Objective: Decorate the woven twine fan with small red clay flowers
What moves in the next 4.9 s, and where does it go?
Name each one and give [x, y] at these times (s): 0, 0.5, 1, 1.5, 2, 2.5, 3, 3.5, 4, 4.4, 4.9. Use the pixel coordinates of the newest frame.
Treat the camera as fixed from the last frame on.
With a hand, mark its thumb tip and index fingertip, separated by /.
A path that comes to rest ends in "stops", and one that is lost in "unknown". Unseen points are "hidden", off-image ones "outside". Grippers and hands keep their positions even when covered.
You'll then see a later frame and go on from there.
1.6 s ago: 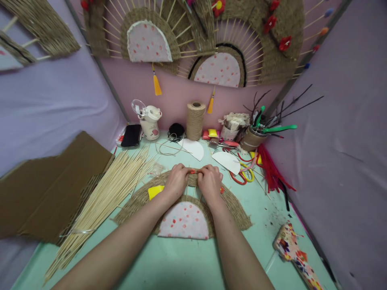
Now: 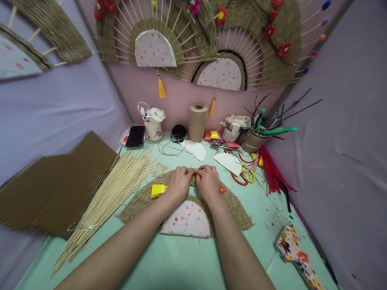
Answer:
yellow clay packet: [158, 190] [158, 190] [162, 191] [178, 191] [183, 191] [181, 194] [181, 194] [179, 189] [164, 187] stops
tiny yellow clay ball: hidden hidden hidden hidden hidden hidden hidden [193, 191] [184, 195] [179, 191] hidden
left hand: [191, 177]/[194, 174] [185, 175]/[190, 170] [164, 197]/[166, 183] [180, 195]/[184, 182] [181, 195]/[185, 186] [181, 196]/[187, 188] [181, 197]/[186, 188] [176, 191]/[181, 182] [183, 196]/[185, 198] [178, 191]/[177, 191] [168, 184]/[166, 200]
right hand: [199, 174]/[193, 172] [203, 170]/[196, 167] [202, 181]/[191, 177] [190, 192]/[191, 184] [196, 190]/[201, 190] [190, 195]/[185, 189] [189, 195]/[186, 195] [194, 192]/[193, 193] [186, 195]/[184, 195] [184, 200]/[179, 190] [188, 195]/[183, 194]

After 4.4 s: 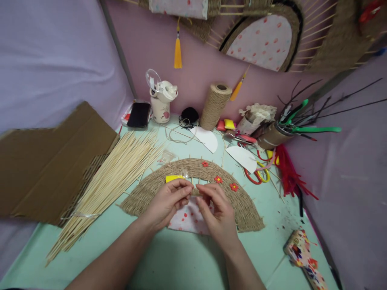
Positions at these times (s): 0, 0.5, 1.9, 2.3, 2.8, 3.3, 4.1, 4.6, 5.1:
tiny yellow clay ball: [193, 188] hidden [171, 197] [172, 195] hidden hidden hidden [202, 163] [204, 164]
left hand: [194, 188]/[191, 187] [184, 179]/[179, 196] [167, 171]/[187, 166] [158, 168]/[183, 162] [156, 168]/[182, 162] [159, 168]/[185, 164] [157, 166]/[178, 164] [156, 166]/[175, 163] [156, 166]/[175, 163]
right hand: [199, 198]/[195, 186] [205, 193]/[199, 191] [180, 211]/[174, 194] [173, 212]/[171, 193] [172, 214]/[168, 195] [173, 211]/[169, 194] [208, 158]/[207, 160] [205, 161]/[203, 163] [209, 164]/[205, 163]

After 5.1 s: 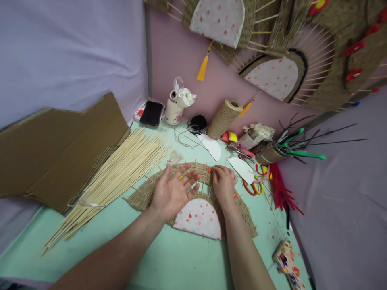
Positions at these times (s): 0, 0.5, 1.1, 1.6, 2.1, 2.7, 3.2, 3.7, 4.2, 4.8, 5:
yellow clay packet: [180, 177] [180, 177] [180, 177] [180, 177] [180, 177] [180, 177] [180, 177] [181, 177] [180, 165] [170, 165] [165, 166]
left hand: [172, 164]/[189, 164] [173, 164]/[190, 164] [172, 164]/[189, 165] [173, 165]/[190, 165] [175, 166]/[190, 165] [173, 164]/[188, 164] [183, 168]/[186, 163] [191, 192]/[187, 171] [187, 176]/[180, 166] [173, 172]/[171, 162] [166, 173]/[163, 164]
right hand: [215, 170]/[210, 169] [214, 176]/[209, 170] [215, 178]/[210, 169] [214, 180]/[210, 168] [212, 179]/[208, 169] [232, 183]/[229, 172] [254, 193]/[251, 181] [262, 198]/[255, 188] [243, 191]/[237, 183] [196, 218]/[192, 221] [195, 217]/[192, 224]

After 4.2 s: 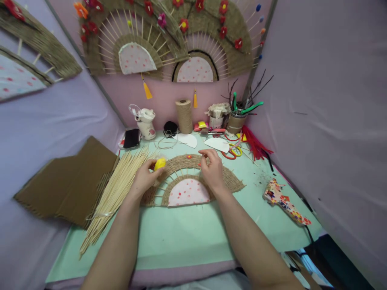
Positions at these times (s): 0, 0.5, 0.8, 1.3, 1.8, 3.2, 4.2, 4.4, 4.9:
yellow clay packet: [160, 164] [154, 167] [152, 170] [154, 172] [146, 168] [138, 174] stops
left hand: [164, 168]/[160, 164] [155, 171]/[152, 165] [151, 174]/[148, 169] [154, 178]/[152, 171] [149, 170]/[143, 166] [259, 228]/[257, 216] [165, 166]/[164, 165] [163, 171]/[162, 169] [162, 165]/[162, 171]
right hand: [204, 157]/[198, 154] [182, 194]/[178, 197] [181, 194]/[179, 199] [179, 180]/[176, 176] [181, 175]/[177, 171] [226, 142]/[223, 132] [205, 135]/[207, 130] [209, 132]/[210, 128] [214, 123]/[216, 118]

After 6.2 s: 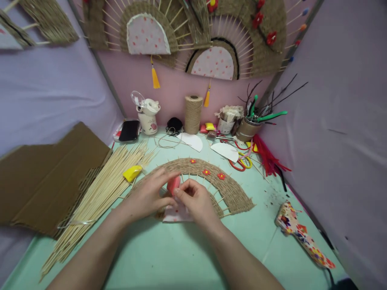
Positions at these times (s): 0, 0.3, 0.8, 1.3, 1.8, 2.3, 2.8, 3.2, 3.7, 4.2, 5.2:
red clay packet: [174, 185] [168, 189] [168, 190] [170, 188] [170, 182] [168, 188] [174, 191] [170, 191] [171, 192] [168, 187] [153, 181]
small red clay piece: hidden hidden hidden hidden hidden hidden hidden hidden hidden [181, 188] [170, 192]
left hand: [176, 202]/[181, 177] [173, 198]/[178, 184] [174, 199]/[176, 185] [173, 197]/[177, 177] [172, 189]/[169, 202] [169, 196]/[158, 205] [176, 200]/[177, 178] [173, 192]/[177, 183] [173, 190]/[177, 184] [165, 188]/[167, 183] [162, 175]/[180, 176]
right hand: [174, 189]/[180, 195] [171, 190]/[178, 197] [175, 188]/[182, 193] [176, 185]/[179, 192] [171, 193]/[172, 199] [179, 189]/[181, 196] [182, 186]/[184, 192] [182, 187]/[177, 190] [177, 189]/[175, 191] [179, 187]/[180, 191] [173, 192]/[171, 194]

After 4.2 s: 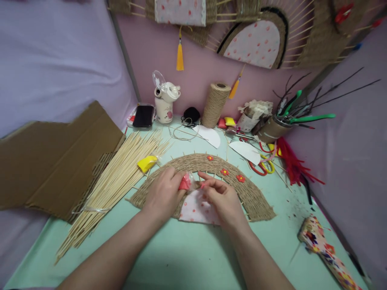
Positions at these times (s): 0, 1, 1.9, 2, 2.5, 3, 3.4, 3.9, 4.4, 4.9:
red clay packet: [185, 183] [170, 174] stops
small red clay piece: [203, 187] [191, 190] [192, 184] [191, 185] [193, 186] [186, 185] [185, 184] [184, 183] [188, 179] [188, 181]
left hand: [183, 183]/[184, 178] [182, 171]/[201, 174] [197, 183]/[194, 183] [196, 183]/[194, 180] [196, 183]/[195, 180] [187, 171]/[187, 185] [190, 175]/[189, 180] [181, 172]/[190, 171] [180, 175]/[186, 167] [174, 168]/[189, 162]
right hand: [201, 186]/[201, 190] [194, 191]/[192, 192] [196, 191]/[197, 184] [201, 188]/[201, 183] [207, 185]/[204, 182] [208, 185]/[205, 183] [208, 186]/[204, 183] [205, 187]/[200, 186] [205, 191]/[199, 188] [187, 199]/[186, 178]

